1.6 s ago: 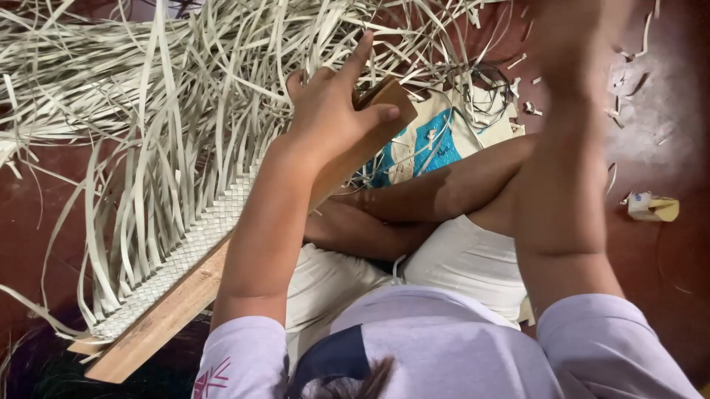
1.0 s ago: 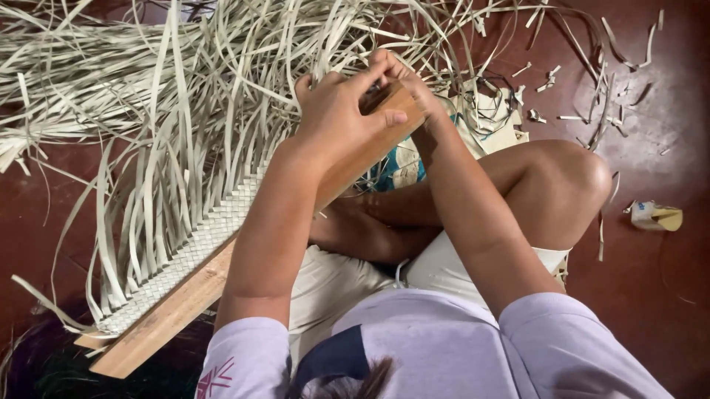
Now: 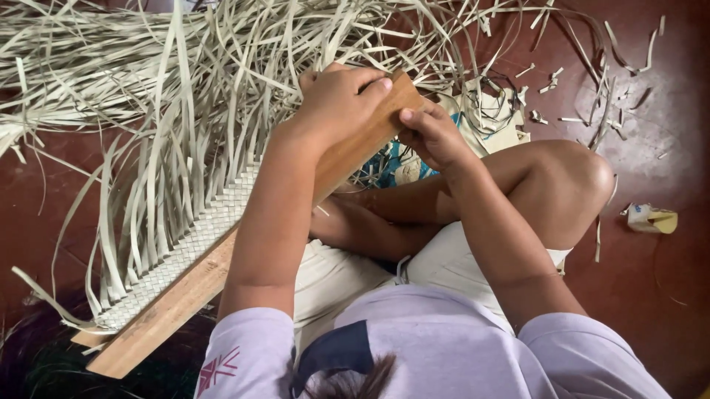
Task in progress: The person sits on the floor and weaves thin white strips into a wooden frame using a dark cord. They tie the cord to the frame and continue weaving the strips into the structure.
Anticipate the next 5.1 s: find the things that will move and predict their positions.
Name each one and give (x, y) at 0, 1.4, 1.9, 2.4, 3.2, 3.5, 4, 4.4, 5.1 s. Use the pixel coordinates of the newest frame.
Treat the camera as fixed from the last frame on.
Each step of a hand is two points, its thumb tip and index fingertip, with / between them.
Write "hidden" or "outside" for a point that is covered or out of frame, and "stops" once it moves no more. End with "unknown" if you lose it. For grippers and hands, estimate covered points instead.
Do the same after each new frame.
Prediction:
dark cord: hidden (423, 118) (423, 122) (418, 108) (421, 96) (421, 93) (422, 81) (430, 71) (417, 77)
left hand: (385, 81)/(383, 77) (422, 127)/(424, 114) (420, 127)/(428, 118) (387, 107)/(419, 86) (405, 98)/(416, 89) (404, 90)/(404, 100) (413, 104)/(402, 114) (411, 98)/(403, 106) (410, 104)/(412, 99)
right hand: (403, 114)/(408, 114) (394, 125)/(390, 99) (385, 128)/(395, 100) (413, 105)/(410, 114) (419, 112)/(411, 98) (441, 87)/(433, 66) (529, 5)/(522, 30) (530, 46)/(541, 26) (418, 68)/(405, 68)

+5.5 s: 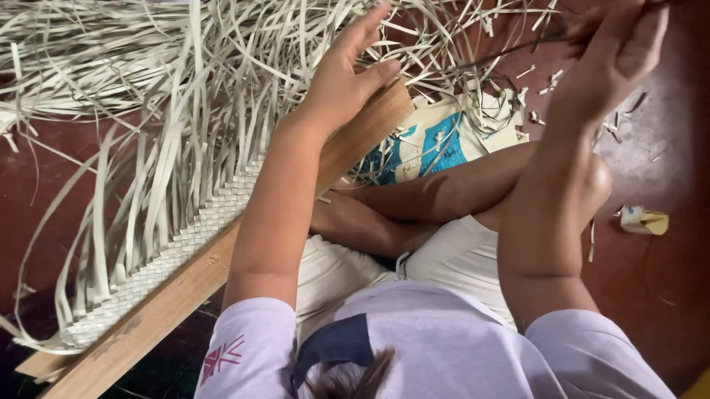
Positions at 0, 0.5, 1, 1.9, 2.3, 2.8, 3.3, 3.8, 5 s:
dark cord: (510, 50) (397, 88) (351, 32) (374, 39) (396, 85) (354, 64) (329, 41) (361, 54) (439, 89)
left hand: (396, 66)/(386, 3) (404, 66)/(408, 72) (354, 20)/(361, 3) (385, 48)/(394, 51) (356, 30)/(365, 38) (400, 83)/(413, 40) (366, 48)/(383, 43) (390, 71)/(403, 69) (414, 130)/(410, 123)
right hand: (633, 1)/outside (398, 115)/(393, 123) (482, 84)/(476, 81) (382, 57)/(357, 73) (450, 85)/(447, 109) (394, 74)/(380, 68) (400, 69)/(386, 73) (413, 132)/(427, 147) (420, 93)/(413, 98)

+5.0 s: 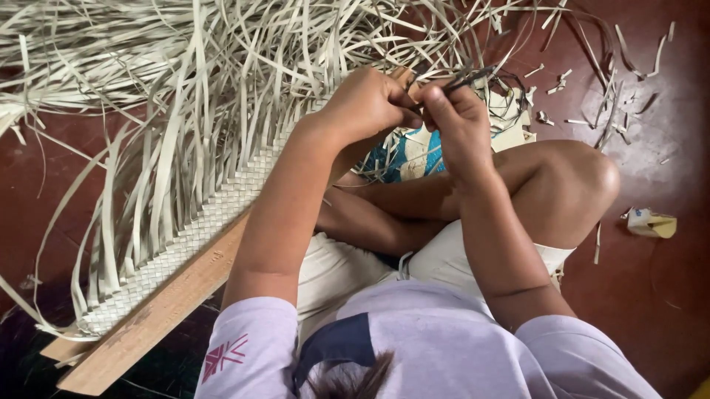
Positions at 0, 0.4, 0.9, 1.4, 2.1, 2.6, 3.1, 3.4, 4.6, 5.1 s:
dark cord: (448, 86) (410, 96) (406, 104) (401, 102) (392, 45) (420, 55) (419, 66) (428, 55) (414, 53) (427, 81)
left hand: (422, 128)/(418, 121) (411, 70)/(422, 24) (397, 61)/(401, 25) (397, 73)/(403, 51) (397, 56)/(397, 40) (404, 59)/(405, 54) (394, 57)/(410, 36) (390, 58)/(396, 46) (399, 61)/(399, 64) (420, 92)/(423, 88)
right hand: (429, 90)/(422, 96) (475, 94)/(462, 125) (459, 101)/(459, 135) (399, 82)/(389, 81) (378, 33)/(408, 44) (410, 63)/(411, 67) (408, 72)/(415, 80) (409, 67)/(411, 73) (450, 48)/(429, 58) (407, 48)/(438, 69)

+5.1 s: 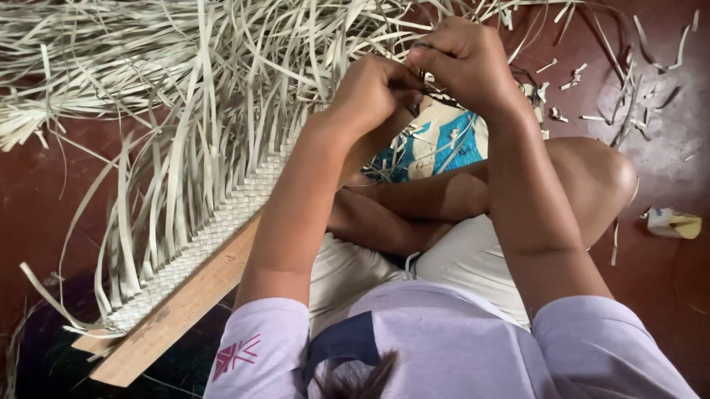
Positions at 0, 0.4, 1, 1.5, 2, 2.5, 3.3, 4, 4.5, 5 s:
dark cord: (429, 84) (426, 97) (417, 76) (414, 71) (414, 70) (414, 68) (419, 81) (415, 76) (413, 66) (417, 74)
left hand: (422, 96)/(425, 92) (426, 96)/(420, 102) (426, 95)/(421, 95) (424, 82)/(419, 87) (426, 80)/(421, 81) (424, 78)/(412, 82) (426, 83)/(413, 97) (426, 82)/(408, 95) (425, 78)/(413, 88) (426, 82)/(415, 91)
right hand: (409, 52)/(440, 72) (418, 50)/(424, 19) (427, 86)/(426, 80) (403, 105)/(413, 89) (422, 102)/(421, 89) (406, 99)/(424, 76) (434, 100)/(435, 99) (427, 85)/(429, 82) (420, 87)/(427, 64) (411, 93)/(423, 75)

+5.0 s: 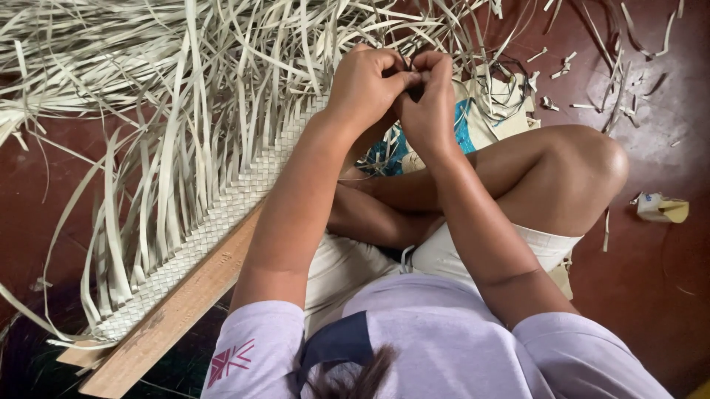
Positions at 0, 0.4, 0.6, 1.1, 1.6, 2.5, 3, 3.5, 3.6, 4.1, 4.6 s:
wooden slat frame with woven white strips: (237, 252) (238, 252) (238, 250) (228, 260) (236, 268) (364, 226) (365, 225) (344, 238) (334, 246) (340, 247) (335, 244)
dark cord: (410, 67) (408, 67) (402, 62) (405, 89) (465, 136) (582, 145) (582, 142) (574, 140) (576, 142) (579, 148) (583, 154)
left hand: (419, 75)/(409, 84) (415, 76)/(408, 85) (418, 72)/(418, 80) (409, 53)/(398, 55) (476, 102)/(466, 97) (585, 122)/(579, 115) (578, 133)/(569, 124) (586, 138)/(587, 128) (562, 145)/(564, 141) (598, 152)/(636, 143) (572, 153)/(603, 142)
right hand: (404, 86)/(417, 68) (421, 95)/(422, 68) (423, 94)/(436, 89) (423, 130)/(428, 131) (475, 173)/(477, 167) (601, 174)/(585, 179) (581, 197)/(576, 199) (566, 169)/(575, 164) (572, 163)/(580, 158) (575, 154)/(581, 152) (584, 156)/(587, 155)

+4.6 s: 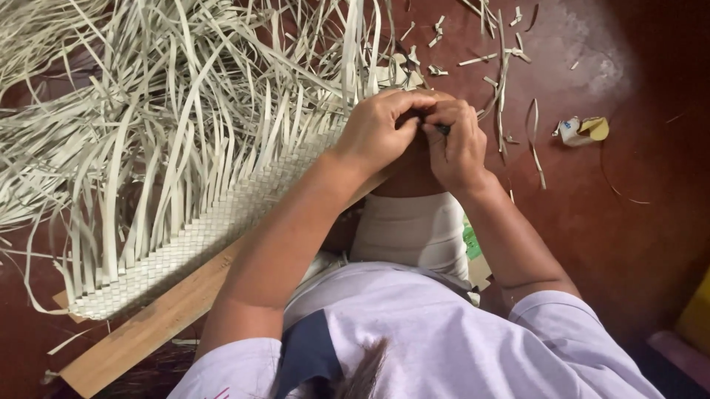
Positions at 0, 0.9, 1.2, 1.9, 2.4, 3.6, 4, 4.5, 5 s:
wooden slat frame with woven white strips: (220, 273) (214, 280) (199, 288) (271, 246) (283, 231) (286, 230) (289, 228) stops
dark cord: (427, 120) (431, 93) (433, 100) (431, 109) (430, 114) (428, 114) (431, 111) stops
left hand: (421, 121)/(437, 104) (428, 105)/(422, 106) (423, 120)/(431, 109) (414, 102)/(419, 103) (416, 115)/(427, 119) (416, 109)/(432, 115) (423, 112)/(431, 116) stops
right hand: (426, 122)/(431, 119) (431, 120)/(453, 108) (433, 118)/(452, 112) (431, 111)/(445, 116) (437, 114)/(441, 112) (436, 121)/(443, 112) (438, 121)/(442, 119) (436, 126)/(443, 118) (442, 117)/(444, 116)

